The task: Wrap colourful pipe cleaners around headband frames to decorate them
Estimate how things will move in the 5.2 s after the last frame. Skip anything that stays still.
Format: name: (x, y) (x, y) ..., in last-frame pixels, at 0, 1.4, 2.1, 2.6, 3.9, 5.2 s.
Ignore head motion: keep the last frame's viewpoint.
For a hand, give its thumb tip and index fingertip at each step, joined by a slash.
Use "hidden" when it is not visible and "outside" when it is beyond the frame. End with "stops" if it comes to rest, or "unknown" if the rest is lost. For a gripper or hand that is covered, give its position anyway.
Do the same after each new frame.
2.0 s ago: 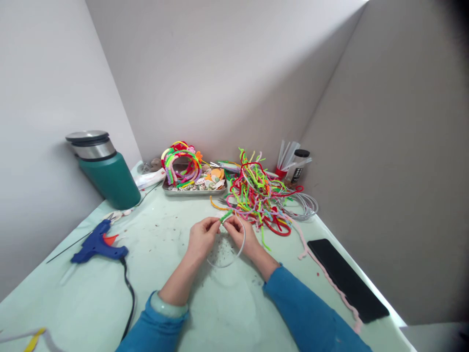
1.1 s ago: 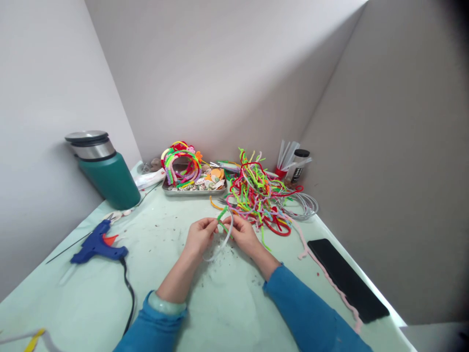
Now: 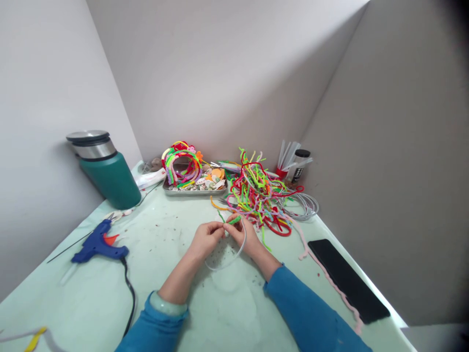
white headband frame: (242, 247) (245, 258) (254, 253) (251, 255) (254, 251) (243, 247)
left hand: (226, 230)/(228, 234) (221, 222)/(221, 229) (227, 227)/(224, 227) (223, 225)/(220, 225) (224, 225)/(229, 219) (222, 221)/(220, 218)
right hand: (225, 226)/(227, 223) (225, 227)/(227, 225) (230, 221)/(230, 222) (227, 225)/(228, 224) (230, 219)/(230, 221) (222, 229)/(223, 232)

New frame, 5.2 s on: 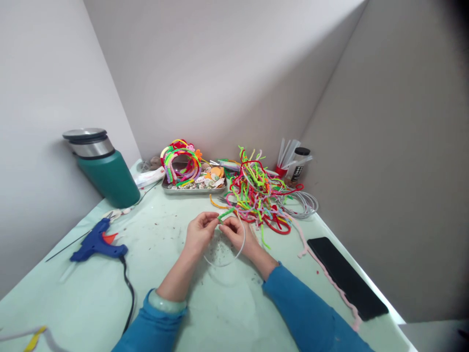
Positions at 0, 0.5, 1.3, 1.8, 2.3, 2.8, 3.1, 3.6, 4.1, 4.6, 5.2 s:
white headband frame: (243, 245) (239, 245) (243, 246) (245, 247) (244, 250) (241, 255) (244, 254) (249, 245) (249, 249) (246, 248) (243, 248)
green pipe cleaner: (225, 214) (227, 214) (228, 215) (230, 217) (232, 218) (230, 222) (230, 221) (234, 215) (234, 217) stops
left hand: (222, 220)/(219, 216) (220, 220)/(222, 220) (221, 225)/(223, 214) (223, 225)/(224, 216) (223, 221)/(224, 228) (223, 219)/(218, 235) (221, 217)/(218, 233) (224, 223)/(226, 221) (221, 224)/(227, 219) (221, 224)/(226, 222) (225, 224)/(225, 228)
right hand: (221, 227)/(223, 230) (223, 226)/(222, 230) (225, 222)/(222, 225) (227, 220)/(226, 230) (226, 222)/(227, 219) (223, 228)/(224, 224) (224, 225)/(224, 224) (229, 217)/(230, 219) (227, 220)/(229, 220) stops

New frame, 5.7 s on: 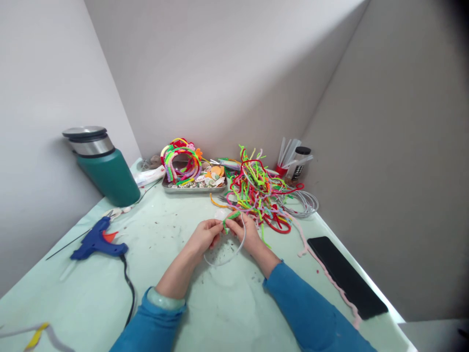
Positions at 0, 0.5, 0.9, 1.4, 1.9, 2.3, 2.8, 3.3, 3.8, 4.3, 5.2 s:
white headband frame: (241, 244) (247, 249) (249, 247) (248, 248) (242, 245) (238, 240) (249, 247) (244, 249) (251, 243) (244, 240) (243, 243)
left hand: (227, 225)/(225, 232) (227, 230)/(224, 229) (228, 226)/(225, 229) (228, 220)/(225, 232) (227, 220)/(222, 232) (224, 217)/(222, 234) (226, 218)/(225, 227) (224, 219)/(221, 232) (224, 221)/(224, 219) (224, 225)/(228, 222) (228, 226)/(225, 219)

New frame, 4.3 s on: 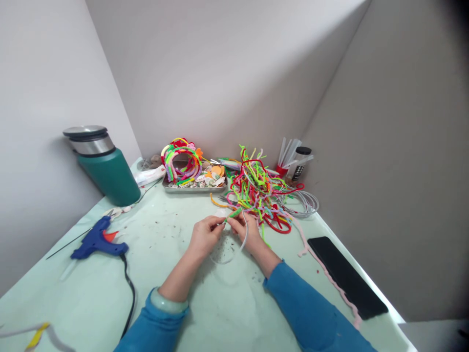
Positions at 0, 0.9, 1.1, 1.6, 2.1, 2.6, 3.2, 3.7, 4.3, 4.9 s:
white headband frame: (245, 241) (243, 243) (247, 246) (248, 249) (249, 248) (248, 249) (249, 250) (246, 251) (251, 254) (248, 248)
left hand: (225, 225)/(228, 222) (228, 226)/(225, 219) (229, 230)/(226, 219) (224, 227)/(225, 227) (226, 225)/(229, 228) (226, 223)/(224, 236) (226, 220)/(227, 228) (224, 220)/(226, 227) (221, 222)/(223, 229) (220, 220)/(222, 218)

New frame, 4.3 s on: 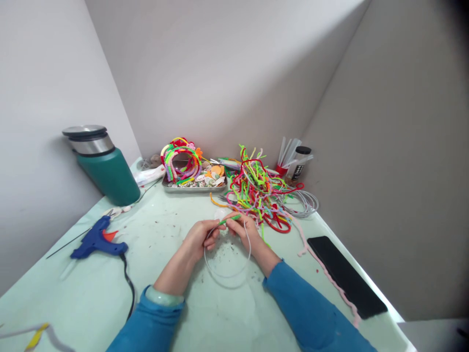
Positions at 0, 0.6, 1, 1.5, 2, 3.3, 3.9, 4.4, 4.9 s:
white headband frame: (250, 253) (247, 246) (246, 247) (244, 246) (228, 218) (239, 270) stops
green pipe cleaner: (232, 218) (232, 214) (231, 214) (229, 214) (219, 202) (234, 237) stops
orange pipe cleaner: (219, 205) (219, 205) (219, 205) (219, 205) (219, 205) (229, 195) (240, 199) (239, 207) (239, 209)
left hand: (220, 221)/(223, 228) (220, 219)/(221, 217) (220, 221)/(221, 221) (220, 219)/(221, 222) (214, 212)/(214, 214) (231, 227)/(233, 231) (226, 224)/(228, 222) (226, 225)/(226, 230) (230, 229)/(230, 229)
right hand: (228, 221)/(225, 222) (231, 215)/(229, 219) (229, 216)/(227, 219) (227, 218)/(224, 218) (240, 212)/(235, 212) (232, 214)/(230, 217) (234, 213)/(233, 214) (230, 215)/(229, 218) (230, 215)/(232, 220)

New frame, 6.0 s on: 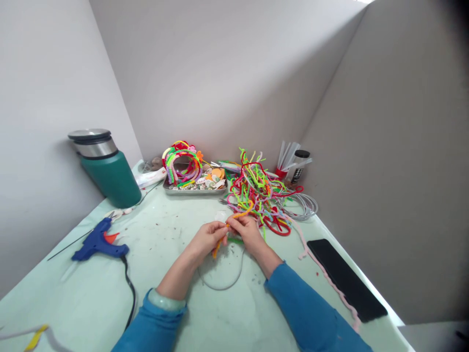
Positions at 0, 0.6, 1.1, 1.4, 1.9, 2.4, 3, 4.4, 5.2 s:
orange pipe cleaner: (235, 216) (232, 229) (229, 233) (223, 246) (225, 258) (208, 262) (209, 261) (222, 237) (238, 212)

